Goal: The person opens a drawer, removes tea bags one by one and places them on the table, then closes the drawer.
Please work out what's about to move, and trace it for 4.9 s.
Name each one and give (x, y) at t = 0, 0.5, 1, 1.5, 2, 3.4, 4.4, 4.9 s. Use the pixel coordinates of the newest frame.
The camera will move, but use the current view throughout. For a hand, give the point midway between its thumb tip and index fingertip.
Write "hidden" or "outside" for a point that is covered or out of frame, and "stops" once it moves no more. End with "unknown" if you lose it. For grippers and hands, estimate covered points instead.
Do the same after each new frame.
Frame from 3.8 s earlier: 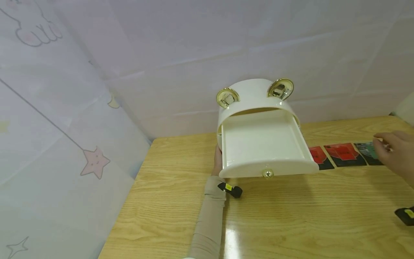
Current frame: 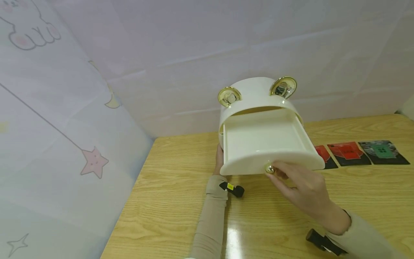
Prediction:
white arched drawer with gold knob: (268, 145) (268, 144) (267, 143) (266, 142) (266, 141) (264, 137) (264, 135) (263, 134)
right hand: (277, 174) (276, 171) (274, 167) (273, 165) (272, 162) (271, 157) (269, 151) (268, 147)

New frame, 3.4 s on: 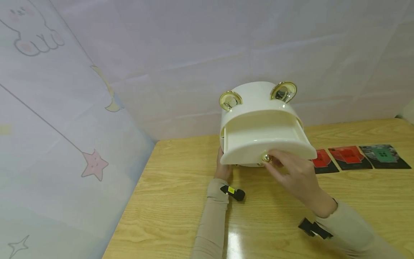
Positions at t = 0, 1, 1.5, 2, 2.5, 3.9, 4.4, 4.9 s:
white arched drawer with gold knob: (265, 141) (264, 139) (264, 137) (262, 134) (262, 131) (260, 125) stops
right hand: (272, 161) (270, 155) (268, 151) (267, 145) (265, 139) (265, 130) (266, 140) (263, 147)

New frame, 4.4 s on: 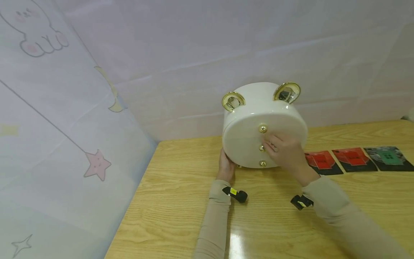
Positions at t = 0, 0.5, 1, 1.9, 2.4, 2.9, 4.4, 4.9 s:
white rectangular drawer with gold knob: (261, 147) (261, 147) (261, 147) (265, 149) (265, 151) (266, 152) (269, 157) (270, 159)
right hand: (269, 141) (265, 148) (267, 146) (268, 152) (269, 156) (270, 160) (272, 169) (273, 174)

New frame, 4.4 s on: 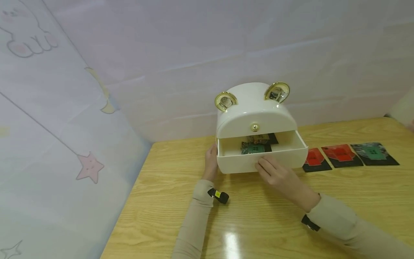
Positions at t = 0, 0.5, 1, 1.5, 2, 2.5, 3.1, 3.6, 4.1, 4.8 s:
white rectangular drawer with gold knob: (261, 154) (261, 156) (262, 158) (263, 160) (264, 162) (265, 164) stops
right hand: (264, 166) (265, 171) (266, 174) (267, 179) (268, 183) (269, 185) (269, 190) (274, 175) (271, 165) unknown

